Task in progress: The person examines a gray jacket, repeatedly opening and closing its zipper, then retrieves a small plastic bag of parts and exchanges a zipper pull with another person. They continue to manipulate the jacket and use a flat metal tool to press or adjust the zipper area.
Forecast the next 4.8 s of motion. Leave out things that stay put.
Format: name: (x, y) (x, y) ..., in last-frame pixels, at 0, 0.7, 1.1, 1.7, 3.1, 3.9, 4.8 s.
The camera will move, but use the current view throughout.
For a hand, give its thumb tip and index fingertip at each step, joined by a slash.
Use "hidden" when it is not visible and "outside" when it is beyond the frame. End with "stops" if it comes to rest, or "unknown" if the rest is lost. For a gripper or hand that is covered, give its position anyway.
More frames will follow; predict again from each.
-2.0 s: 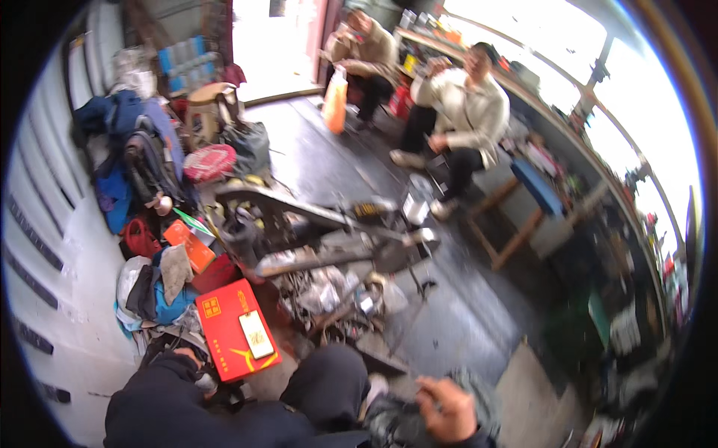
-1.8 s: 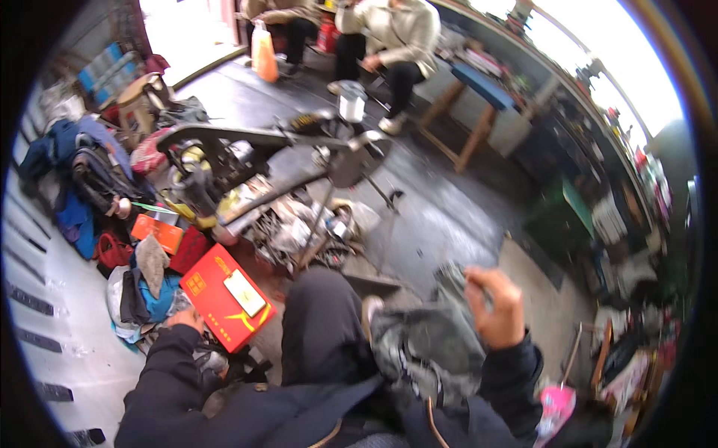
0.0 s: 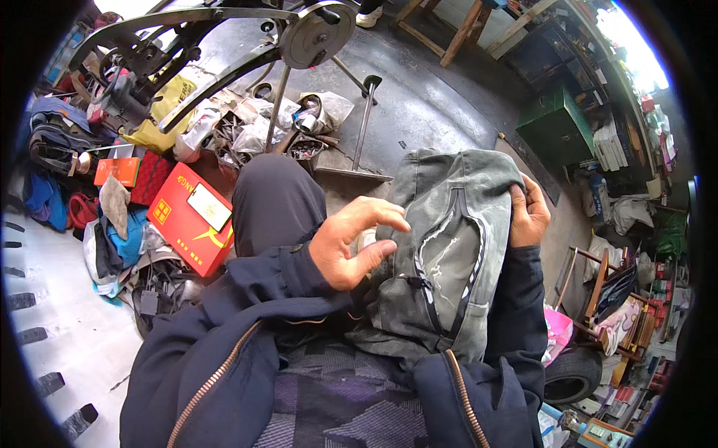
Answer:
gray-green jacket: (443, 255) (439, 252) (436, 245) (438, 243) (457, 262) (323, 249) (351, 260)
left hand: (389, 252)/(402, 230) (405, 293)/(402, 269) (391, 304)/(385, 302) (387, 301)/(380, 297) (472, 120)/(486, 142) (195, 260)/(190, 232) (198, 264)/(205, 248)
right hand: (515, 186)/(516, 173) (519, 192)/(528, 174) (425, 310)/(419, 293) (423, 308)/(429, 302) (507, 290)/(512, 264) (460, 283)/(472, 230) (515, 255)/(526, 253)

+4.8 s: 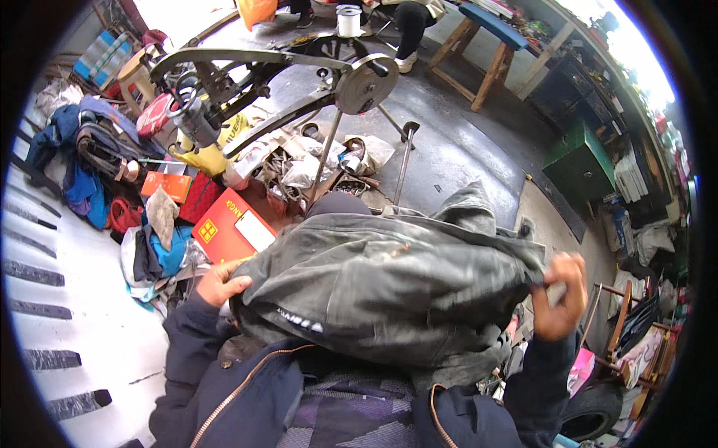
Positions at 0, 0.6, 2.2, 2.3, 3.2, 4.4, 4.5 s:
gray-green jacket: (393, 286) (416, 287) (441, 311) (439, 310) (390, 303) (378, 295) (377, 295)
left hand: (247, 280)/(253, 268) (362, 243)/(369, 222) (409, 377)/(411, 374) (391, 367)/(388, 365) (251, 261)/(254, 252) (265, 306)/(274, 306) (264, 303)/(274, 307)
right hand: (534, 282)/(544, 279) (514, 238)/(533, 203) (499, 245)/(500, 223) (517, 244)/(519, 225) (539, 289)/(550, 249) (454, 240)/(456, 222) (450, 248)/(451, 229)

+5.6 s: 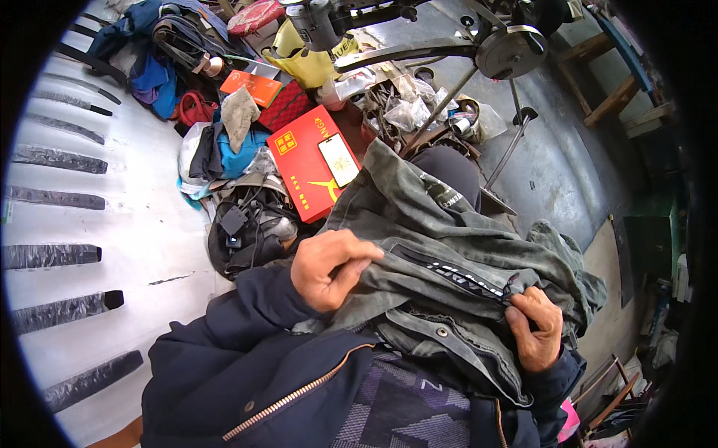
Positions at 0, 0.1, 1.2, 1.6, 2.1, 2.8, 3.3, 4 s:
gray-green jacket: (443, 274) (445, 275) (506, 278) (497, 277) (497, 272) (483, 279) (466, 261) (502, 274)
left hand: (362, 262)/(376, 258) (364, 258)/(378, 250) (489, 292)/(477, 281) (465, 288)/(450, 282) (445, 308)/(485, 308) (396, 298)/(414, 266) (345, 271)/(376, 241) (413, 306)/(449, 257)
right hand: (509, 313)/(510, 305) (508, 313)/(510, 304) (493, 307)/(505, 288) (486, 311)/(497, 299) (500, 306)/(511, 265) (519, 299)/(527, 249) (562, 261)/(576, 220) (599, 314)/(589, 326)

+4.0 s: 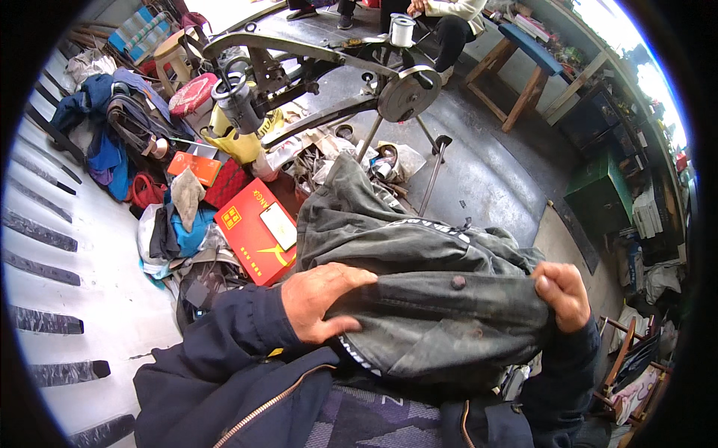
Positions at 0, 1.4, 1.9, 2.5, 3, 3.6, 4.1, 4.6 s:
gray-green jacket: (426, 280) (417, 275) (431, 290) (400, 281) (419, 274) (423, 288) (423, 272) (432, 275)
left hand: (360, 328)/(377, 279) (348, 299)/(349, 256) (426, 258)/(420, 225) (321, 253)/(325, 224) (388, 284)/(391, 257) (404, 276)/(406, 247) (404, 253)/(414, 239) (431, 247)/(444, 231)
right hand: (534, 282)/(532, 295) (535, 320)/(534, 307) (523, 331)/(527, 316) (470, 230)/(476, 209) (423, 272)/(426, 238) (419, 257)/(425, 242) (467, 235)/(466, 234) (465, 239)/(466, 223)

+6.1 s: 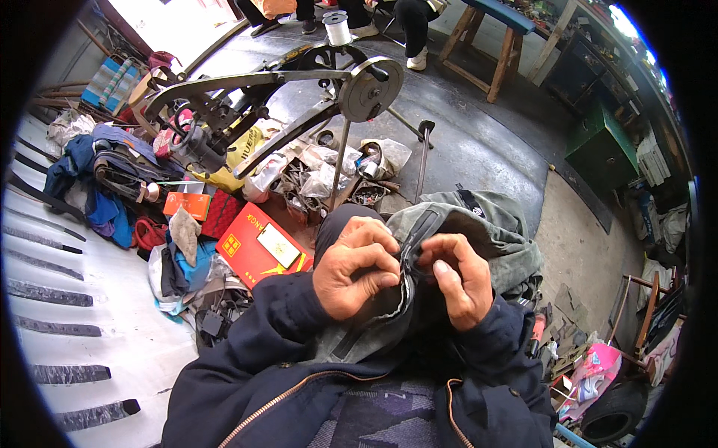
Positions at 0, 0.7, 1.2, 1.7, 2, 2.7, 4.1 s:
gray-green jacket: (417, 280) (425, 263) (429, 271) (437, 268) (428, 273) stops
left hand: (396, 289)/(395, 280) (393, 282)/(394, 279) (402, 273)/(391, 266) (421, 253)/(419, 246) (418, 253)/(420, 241) (418, 245)/(423, 227) (405, 264)/(415, 253)
right hand: (431, 267)/(426, 255) (408, 277)/(409, 268) (440, 248)/(435, 252) (444, 238)/(436, 244) (440, 238)/(431, 243) (436, 245)/(426, 246) (421, 265)/(425, 263)

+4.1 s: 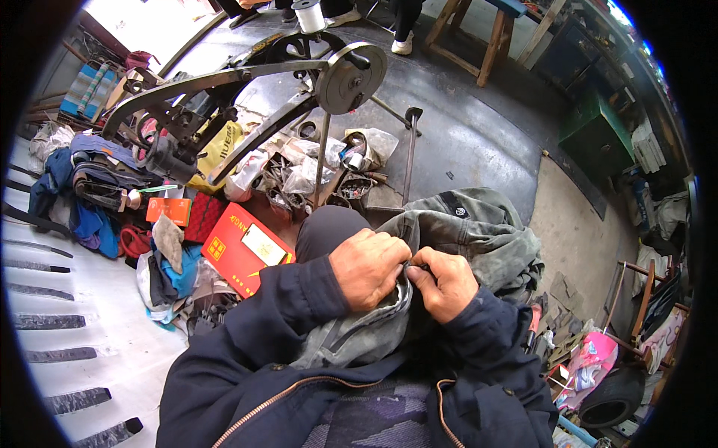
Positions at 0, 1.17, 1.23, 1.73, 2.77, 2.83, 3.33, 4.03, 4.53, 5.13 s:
gray-green jacket: (421, 274) (422, 262) (422, 262) (423, 260) (419, 260) (417, 259) (419, 261) (430, 263) (434, 297) (445, 310)
left hand: (394, 271)/(405, 260) (418, 203)/(430, 195) (419, 203)/(432, 194) (420, 211)/(433, 195) (422, 212)/(432, 197) (422, 212)/(433, 197) (422, 214)/(432, 200) (392, 282)/(403, 232) (437, 414)/(470, 387) (353, 273)/(363, 255)
right hand: (411, 272)/(416, 269) (438, 203)/(431, 214) (438, 203)/(431, 214) (436, 205)/(431, 216) (439, 205)/(432, 217) (439, 205)/(432, 217) (439, 206)/(432, 216) (493, 276)/(487, 285) (414, 230)/(422, 192) (567, 314)/(566, 317)

